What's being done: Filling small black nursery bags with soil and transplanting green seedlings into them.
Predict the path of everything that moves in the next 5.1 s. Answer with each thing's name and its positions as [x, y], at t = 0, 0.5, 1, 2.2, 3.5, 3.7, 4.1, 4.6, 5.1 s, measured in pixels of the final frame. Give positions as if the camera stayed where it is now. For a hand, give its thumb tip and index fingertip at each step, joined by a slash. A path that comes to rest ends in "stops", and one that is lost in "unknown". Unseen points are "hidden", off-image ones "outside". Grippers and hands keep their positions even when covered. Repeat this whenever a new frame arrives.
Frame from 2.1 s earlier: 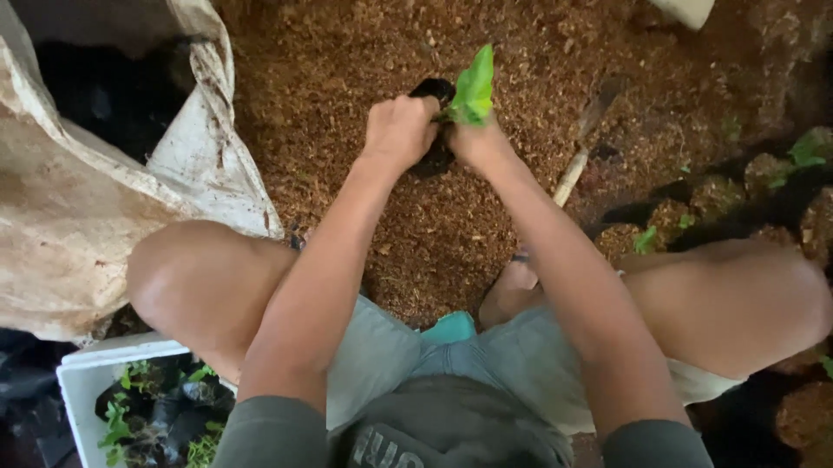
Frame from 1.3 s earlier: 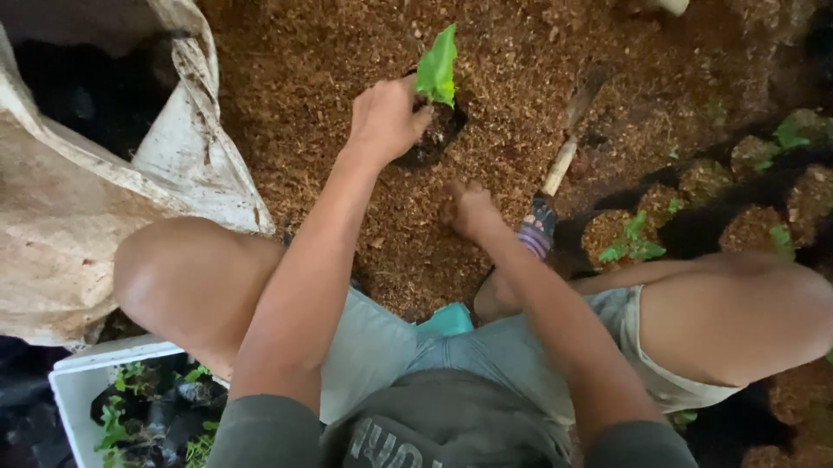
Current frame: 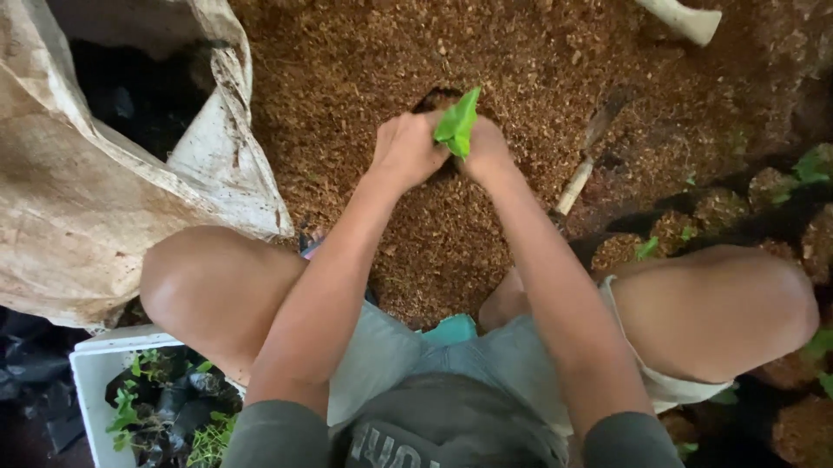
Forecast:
green leafy seedling: [457, 126] [452, 113] [452, 126] [449, 124] [461, 133] [458, 136] [451, 144] [455, 143] [428, 131]
left hand: [446, 145]/[440, 144] [447, 141]/[435, 141] [441, 146]/[435, 139] [442, 146]/[431, 136] [418, 144]/[407, 124] [415, 147]/[393, 143] [405, 130]/[397, 120] [426, 170]/[419, 156] [422, 154]/[406, 147]
right hand: [453, 144]/[456, 141] [452, 168]/[455, 167] [466, 117]/[465, 111] [484, 138]/[482, 114] [479, 138]/[476, 129] [474, 143]/[472, 141] [458, 157]/[462, 167] [460, 139]/[469, 125] [451, 141]/[448, 124]

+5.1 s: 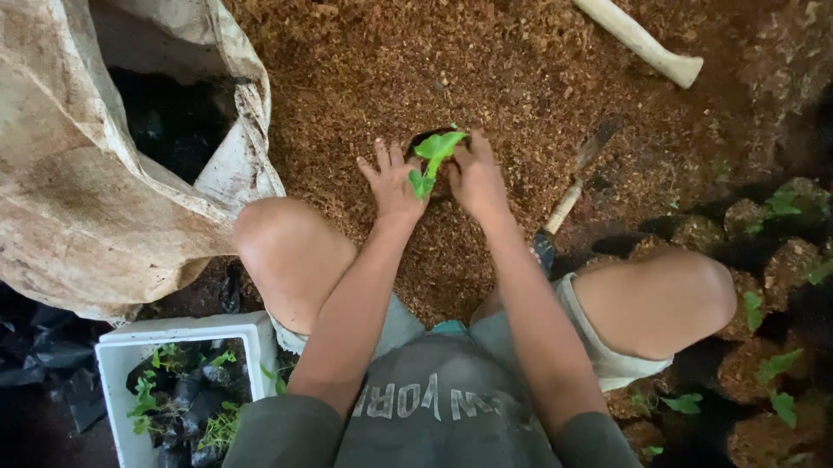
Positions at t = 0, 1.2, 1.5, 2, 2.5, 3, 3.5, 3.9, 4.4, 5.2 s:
green leafy seedling: [433, 157] [475, 196] [480, 196] [475, 193] [455, 153] [452, 158] [449, 147] [458, 155] [439, 138] [454, 149]
left hand: [427, 177]/[412, 168] [443, 189]/[448, 176] [442, 187]/[450, 176] [440, 189]/[450, 184] [435, 175]/[431, 158] [417, 177]/[420, 165] [417, 167]/[425, 161] [416, 172]/[423, 161] [422, 196]/[410, 195] [439, 200]/[428, 202]
right hand: [454, 167]/[452, 151] [476, 216]/[467, 198] [478, 160]/[475, 142] [440, 161]/[431, 157] [473, 160]/[465, 142] [457, 174]/[461, 148] [444, 167]/[453, 135] [461, 179]/[461, 175] [461, 182]/[461, 169] [464, 187]/[464, 183]

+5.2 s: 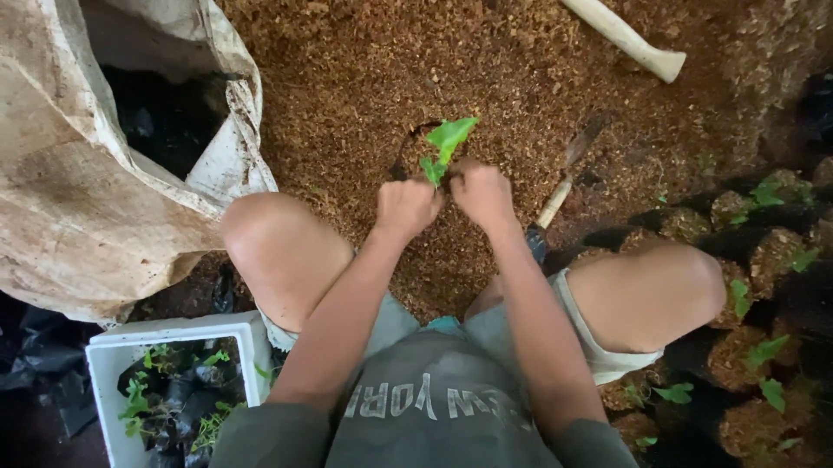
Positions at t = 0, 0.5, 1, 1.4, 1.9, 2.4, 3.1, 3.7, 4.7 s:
green leafy seedling: [445, 144] [468, 158] [440, 134] [453, 156] [452, 151] [453, 145] [444, 145] [451, 161] [458, 154]
left hand: [431, 196]/[420, 197] [425, 173]/[431, 162] [416, 171]/[426, 139] [407, 167]/[406, 170] [414, 174]/[408, 170] [426, 175]/[429, 153] [432, 165]/[431, 159] [430, 168]/[433, 160] [423, 178]/[397, 175]
right hand: [456, 182]/[455, 177] [445, 156]/[456, 143] [449, 161]/[445, 155] [457, 184]/[463, 182] [471, 154]/[470, 158] [441, 228]/[454, 226] [459, 180]/[461, 170] [460, 173]/[462, 156] [466, 157]/[476, 156]

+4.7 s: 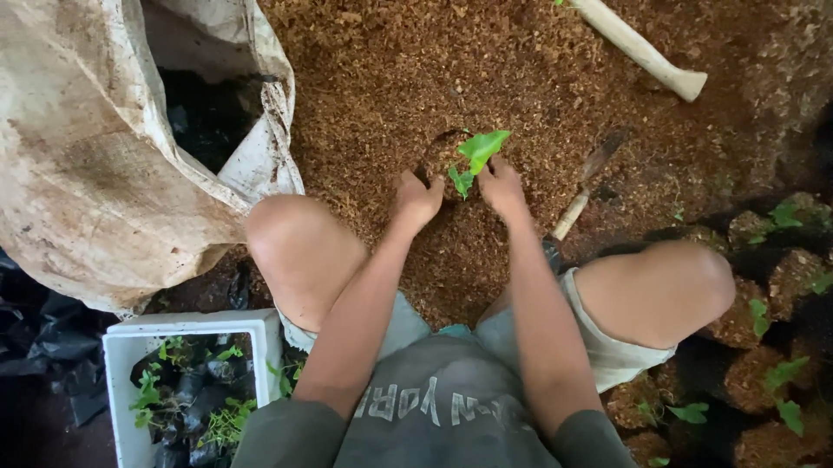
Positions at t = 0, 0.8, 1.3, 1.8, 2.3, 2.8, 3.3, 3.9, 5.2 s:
green leafy seedling: [475, 157] [449, 157] [432, 134] [443, 142] [453, 145] [460, 141] [463, 172] [441, 157] [448, 155]
left hand: [439, 180]/[413, 177] [413, 169]/[384, 165] [412, 164]/[389, 148] [415, 163]/[403, 137] [448, 169]/[439, 158] [448, 167]/[442, 161] [448, 167]/[447, 167] [447, 156]/[445, 155] [429, 166]/[423, 158]
right hand: [484, 160]/[493, 160] [458, 174]/[469, 175] [453, 187]/[465, 193] [448, 200]/[460, 203] [474, 191]/[477, 167] [440, 225]/[460, 208] [493, 175]/[482, 152] [468, 162]/[462, 152] [469, 173]/[484, 147]

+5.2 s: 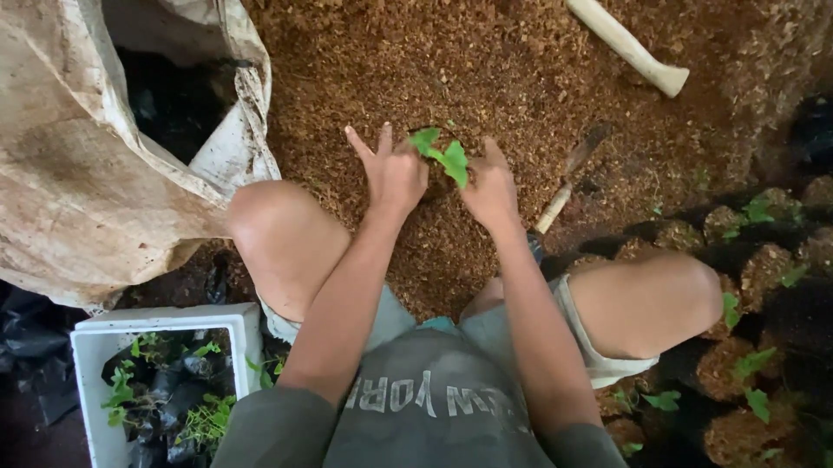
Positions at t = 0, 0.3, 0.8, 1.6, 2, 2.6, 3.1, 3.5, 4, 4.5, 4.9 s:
green leafy seedling: [442, 155] [442, 155] [442, 155] [442, 155] [442, 155] [442, 155] [446, 156] [426, 154] [418, 143] stops
left hand: [420, 163]/[413, 155] [420, 175]/[408, 157] [429, 174]/[431, 142] [406, 163]/[407, 157] [409, 181]/[416, 170] [412, 183]/[418, 180] [429, 171]/[415, 155] [432, 158]/[420, 150] [434, 148]/[420, 148] [437, 149]/[425, 154] [430, 148]/[423, 157]
right hand: [459, 171]/[475, 145] [448, 187]/[456, 176] [448, 157]/[471, 117] [457, 175]/[470, 143] [452, 185]/[456, 171] [451, 194]/[451, 188] [429, 256]/[449, 219] [444, 242]/[449, 240] [448, 177]/[464, 150] [442, 158]/[449, 125] [431, 192]/[437, 158]

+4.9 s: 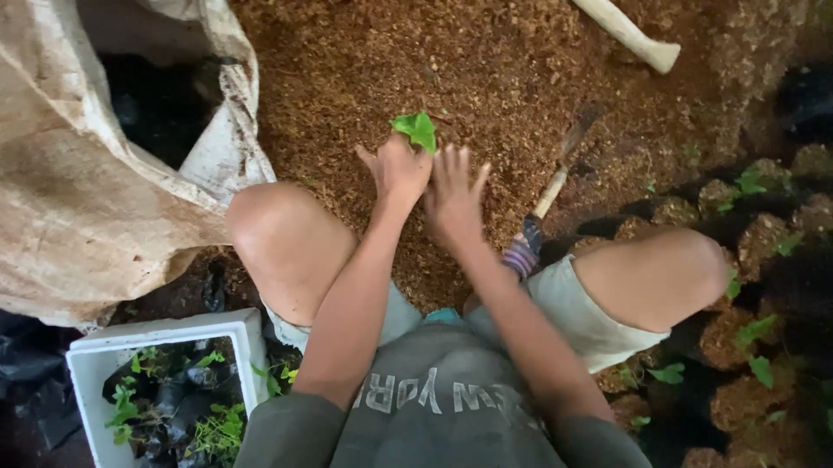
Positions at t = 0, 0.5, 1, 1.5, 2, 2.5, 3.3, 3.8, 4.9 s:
green leafy seedling: [415, 131] [422, 137] [424, 132] [436, 135] [427, 146] [440, 131] [449, 130] [446, 145] [445, 170]
small black nursery bag: [432, 148] [432, 148] [432, 148] [432, 148] [434, 161] [446, 159] [440, 158] stops
left hand: [424, 140]/[417, 150] [435, 140]/[419, 146] [433, 140]/[419, 138] [413, 168]/[404, 130] [404, 159]/[387, 152] [415, 142]/[405, 117] [415, 156]/[405, 123] [443, 157]/[438, 147] [442, 160]/[440, 154]
right hand: [427, 186]/[432, 151] [434, 172]/[448, 136] [424, 193]/[438, 158] [487, 146]/[474, 149] [465, 124]/[447, 119] [481, 155]/[481, 164] [442, 199]/[452, 186] [422, 221]/[433, 205] [455, 173]/[457, 158]

